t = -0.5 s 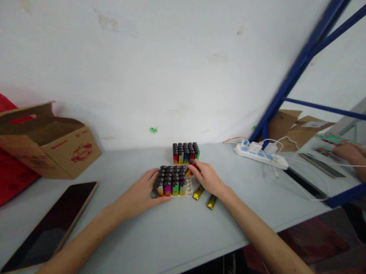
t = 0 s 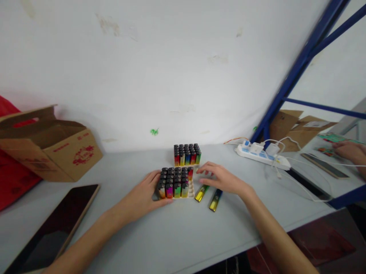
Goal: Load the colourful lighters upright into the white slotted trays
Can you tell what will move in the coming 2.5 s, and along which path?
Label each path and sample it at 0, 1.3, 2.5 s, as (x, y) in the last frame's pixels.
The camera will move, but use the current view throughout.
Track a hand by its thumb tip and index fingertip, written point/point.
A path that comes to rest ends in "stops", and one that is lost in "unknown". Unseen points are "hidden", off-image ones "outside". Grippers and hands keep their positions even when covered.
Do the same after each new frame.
green and yellow lighter: (201, 193) (206, 168) (193, 176)
right hand: (196, 181)/(194, 176) (194, 164)/(204, 175) (191, 170)/(196, 178)

